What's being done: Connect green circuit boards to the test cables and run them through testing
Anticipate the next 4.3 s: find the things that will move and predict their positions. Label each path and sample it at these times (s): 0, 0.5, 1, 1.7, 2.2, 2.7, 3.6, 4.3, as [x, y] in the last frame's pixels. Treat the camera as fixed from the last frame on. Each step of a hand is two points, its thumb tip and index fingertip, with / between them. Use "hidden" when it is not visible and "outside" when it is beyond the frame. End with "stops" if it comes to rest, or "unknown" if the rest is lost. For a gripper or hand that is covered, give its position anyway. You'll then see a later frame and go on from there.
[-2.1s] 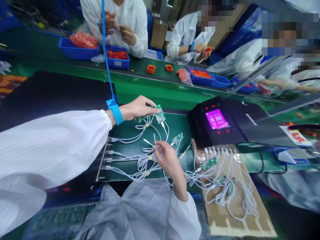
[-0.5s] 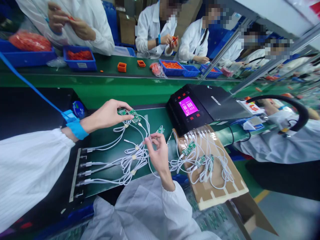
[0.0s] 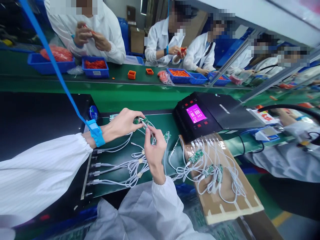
green circuit board: [142, 122] [144, 122] [144, 123] [145, 124] [148, 124] [147, 124] [133, 129] [130, 133]
white test cable: [151, 137] [149, 136] [148, 136] [150, 135] [149, 136] [147, 136] [138, 133] [138, 133]
left hand: [143, 124]/[144, 119] [142, 125]/[145, 120] [142, 125]/[145, 121] [144, 126]/[141, 131] [146, 127]/[143, 131] [146, 127]/[143, 131] [129, 113]/[134, 110] [141, 119]/[140, 115]
right hand: [149, 130]/[146, 127] [147, 129]/[144, 125] [146, 127]/[143, 126] [149, 128]/[147, 126] [150, 128]/[148, 127] [149, 128]/[147, 127] [134, 131]/[134, 127] [150, 155]/[148, 155]

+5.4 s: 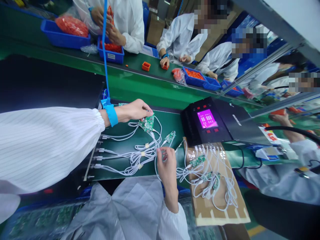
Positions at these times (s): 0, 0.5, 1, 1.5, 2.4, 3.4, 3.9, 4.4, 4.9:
green circuit board: [149, 122] [149, 121] [151, 120] [152, 118] [160, 124] [160, 125] [158, 127] [155, 130] [152, 132]
white USB cable bundle: [139, 167] [139, 167] [139, 169] [139, 164] [142, 171] [141, 171] [140, 172] [140, 172] [135, 172]
left hand: [153, 114]/[153, 116] [152, 112]/[152, 114] [152, 114]/[152, 110] [152, 115]/[152, 109] [162, 124]/[163, 118] [162, 126]/[162, 120] [160, 129]/[160, 122] [157, 131]/[156, 126] [154, 135]/[151, 129]
right hand: [159, 149]/[158, 150] [155, 151]/[161, 149] [152, 156]/[156, 155] [143, 157]/[144, 154] [167, 144]/[164, 145] [169, 142]/[163, 146] [167, 142]/[161, 145] [163, 143]/[159, 146] [177, 154]/[168, 149]

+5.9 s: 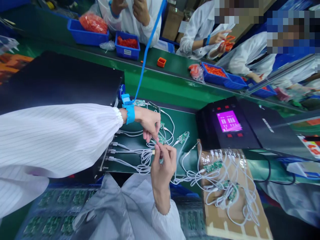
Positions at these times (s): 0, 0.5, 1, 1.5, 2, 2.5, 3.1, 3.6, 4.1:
green circuit board: [161, 139] [162, 139] [162, 139] [160, 139] [163, 139] [165, 138] [165, 138] [164, 136] [151, 134]
white test cable: [174, 182] [174, 182] [174, 182] [173, 182] [175, 181] [178, 181] [189, 177] [189, 178] [182, 182]
left hand: [162, 145]/[154, 140] [161, 144]/[154, 139] [161, 141]/[156, 141] [160, 141]/[157, 143] [169, 148]/[150, 144] [170, 143]/[152, 145] [160, 137]/[149, 138] [159, 135]/[148, 134] [139, 128]/[139, 126]
right hand: [158, 148]/[156, 141] [158, 147]/[157, 142] [160, 146]/[159, 142] [158, 145]/[158, 141] [159, 147]/[158, 143] [161, 145]/[158, 141] [171, 147]/[169, 142] [170, 145]/[165, 144] [160, 141]/[158, 140]

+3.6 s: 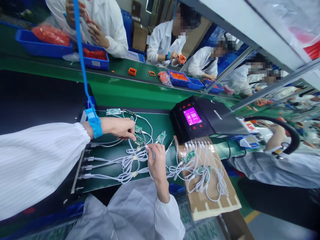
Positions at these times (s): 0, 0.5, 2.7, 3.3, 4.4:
green circuit board: [139, 140] [128, 141] stops
white test cable: [167, 173] [162, 180] [151, 170] stops
left hand: [136, 140]/[125, 141] [117, 137]/[117, 134] [7, 212]/[22, 167] [24, 201]/[24, 164] [28, 196]/[31, 157]
right hand: [148, 147]/[144, 148] [139, 145]/[137, 145] unknown

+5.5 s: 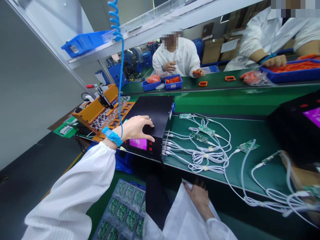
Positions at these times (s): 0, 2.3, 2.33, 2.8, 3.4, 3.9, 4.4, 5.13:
green circuit board: [247, 146] [314, 156] [318, 156] [319, 198] outside [288, 146] [278, 147] [279, 148]
white USB test cable: hidden [287, 187] [287, 187] [306, 226] [286, 207] [265, 209] [228, 180] [234, 176]
left hand: [154, 141]/[153, 128] [317, 164]/[297, 161] outside/[302, 164] outside outside [292, 120]/[308, 141] outside/[289, 148] [283, 159]/[278, 154]

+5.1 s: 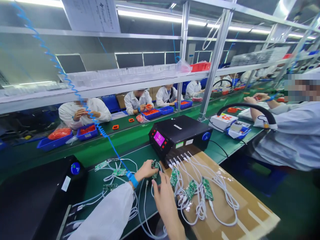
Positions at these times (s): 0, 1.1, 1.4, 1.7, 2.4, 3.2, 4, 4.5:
green circuit board: [154, 165] [153, 158] [156, 160] [149, 158] [163, 167] hidden hidden hidden
green circuit board: [155, 173] [153, 162] [156, 164] [150, 162] hidden hidden hidden hidden
left hand: [158, 171]/[155, 169] [151, 153]/[155, 162] [154, 152]/[157, 152] [147, 148]/[151, 152] [171, 166]/[168, 169] [180, 166]/[182, 172] [180, 165]/[182, 173] [169, 161]/[172, 170]
right hand: [156, 180]/[156, 172] [165, 176]/[162, 187] [157, 181]/[153, 187] [155, 178]/[152, 182] [179, 170]/[179, 170] [180, 170]/[177, 172] [181, 175]/[178, 178] [176, 191]/[177, 198]

